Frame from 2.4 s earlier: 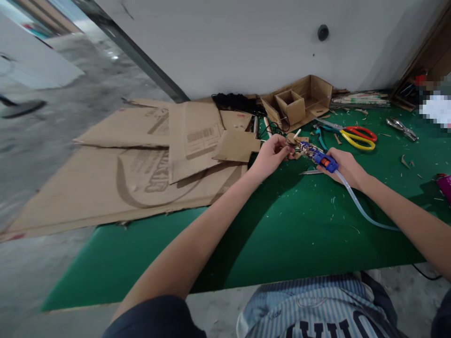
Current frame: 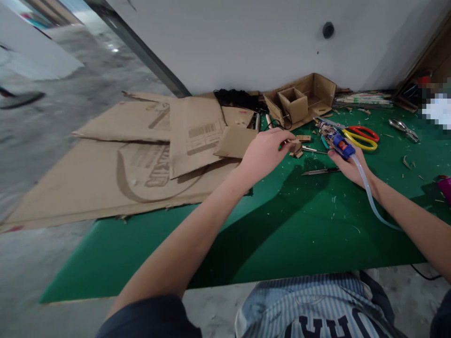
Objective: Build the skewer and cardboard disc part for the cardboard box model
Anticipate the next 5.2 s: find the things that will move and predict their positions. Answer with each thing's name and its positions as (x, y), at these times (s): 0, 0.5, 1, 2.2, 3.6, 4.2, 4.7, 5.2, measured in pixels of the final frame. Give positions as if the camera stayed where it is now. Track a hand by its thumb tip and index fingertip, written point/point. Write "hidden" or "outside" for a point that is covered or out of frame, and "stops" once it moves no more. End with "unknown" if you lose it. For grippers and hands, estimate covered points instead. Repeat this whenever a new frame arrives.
blue hot glue gun: (338, 142) (328, 154) (325, 156) stops
right hand: (326, 152)/(334, 153) (321, 166)/(330, 164) (318, 169)/(327, 167) stops

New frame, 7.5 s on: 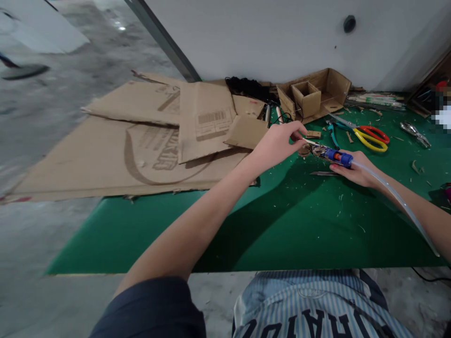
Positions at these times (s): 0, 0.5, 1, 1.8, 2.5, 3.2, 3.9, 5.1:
blue hot glue gun: (334, 156) (333, 160) (333, 158) (333, 157) (350, 149) (325, 160) (311, 175) (311, 175)
short skewer with cardboard disc: (304, 149) (304, 149) (304, 149) (305, 149) (303, 147) (283, 119) (287, 123) (292, 131)
left hand: (302, 142)/(305, 139) (304, 142)/(301, 144) (303, 142)/(303, 145) (301, 142)/(305, 143) (297, 139)/(299, 140) (275, 110)/(275, 110) (280, 115)/(280, 114) (285, 125)/(288, 124)
right hand: (327, 167)/(333, 164) (326, 170)/(332, 166) (327, 169)/(335, 167) (327, 169)/(334, 166) (347, 161)/(347, 148) (337, 167)/(328, 151) (355, 145)/(364, 131) (356, 147)/(368, 138)

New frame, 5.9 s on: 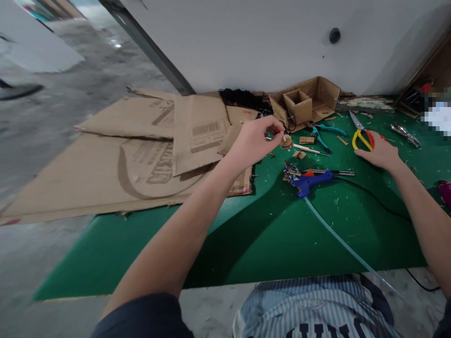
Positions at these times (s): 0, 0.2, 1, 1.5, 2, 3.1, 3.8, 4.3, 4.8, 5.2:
red and yellow handled scissors: (362, 135) (360, 136) (350, 119) (346, 119) (344, 123) stops
teal handled cutting pliers: (321, 132) (321, 132) (321, 132) (321, 132) (321, 132) (345, 121) stops
right hand: (354, 149)/(367, 132) (357, 155)/(368, 126) (360, 137)/(353, 114) (352, 136)/(346, 124) (337, 136)/(336, 131) (361, 116)/(356, 110) (372, 116)/(368, 111) (362, 101)/(359, 93) (324, 148)/(321, 149) (314, 155)/(313, 151)

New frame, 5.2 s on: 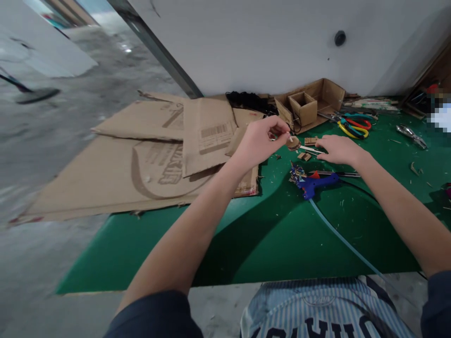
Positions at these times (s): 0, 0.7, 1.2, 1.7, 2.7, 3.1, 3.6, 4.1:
blue hot glue gun: (311, 182) (311, 182) (311, 182) (311, 182) (363, 142) (376, 136) (385, 142) (388, 145)
short skewer with cardboard disc: (292, 142) (292, 143) (292, 143) (294, 142) (293, 145) (295, 147) (297, 151) (304, 156)
long thin skewers: (311, 149) (314, 138) (317, 143) stops
left hand: (288, 135)/(288, 135) (288, 136)/(288, 135) (288, 135)/(288, 135) (286, 136)/(288, 136) (287, 137)/(288, 137) (290, 140)/(290, 140) (293, 144)/(294, 145) (300, 148)/(301, 147)
right hand: (318, 156)/(317, 151) (329, 137)/(328, 134) (308, 158)/(301, 157) (330, 169)/(319, 163) (376, 151)/(375, 142) (381, 148)/(386, 139) (391, 148)/(396, 141) (327, 174)/(328, 176)

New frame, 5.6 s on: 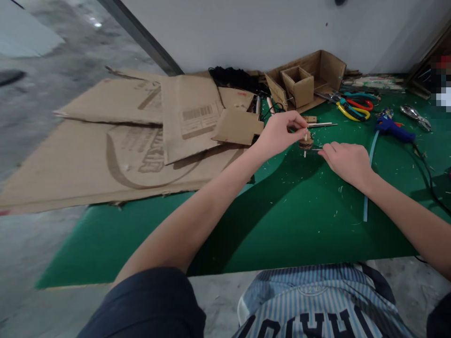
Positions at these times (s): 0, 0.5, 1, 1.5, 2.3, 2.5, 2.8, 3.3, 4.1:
blue hot glue gun: (391, 128) (391, 128) (391, 128) (391, 128) (391, 128) (391, 128) (391, 128) (389, 124) (357, 133)
short skewer with cardboard disc: (306, 142) (306, 141) (296, 140) (287, 148) (299, 147) stops
slim metal utility knife: (321, 150) (321, 150) (321, 150) (321, 150) (328, 157) (338, 148) (334, 148) (341, 152) (341, 152)
small cardboard piece: (309, 135) (309, 135) (309, 135) (309, 135) (309, 135) (309, 135) (309, 135) (302, 127) (290, 113)
left hand: (305, 132)/(305, 131) (304, 130)/(304, 131) (295, 126)/(294, 126) (292, 134)/(289, 137) (293, 136)/(290, 139) (294, 136)/(290, 140) (293, 129)/(291, 135) (306, 142)/(305, 135) (291, 118)/(285, 110)
right hand: (320, 152)/(329, 158) (321, 158)/(331, 160) (325, 155)/(330, 157) (322, 160)/(324, 151) (329, 158)/(331, 160) (338, 151)/(341, 153) (331, 150)/(341, 152) (392, 133)/(395, 122) (356, 143)/(355, 125)

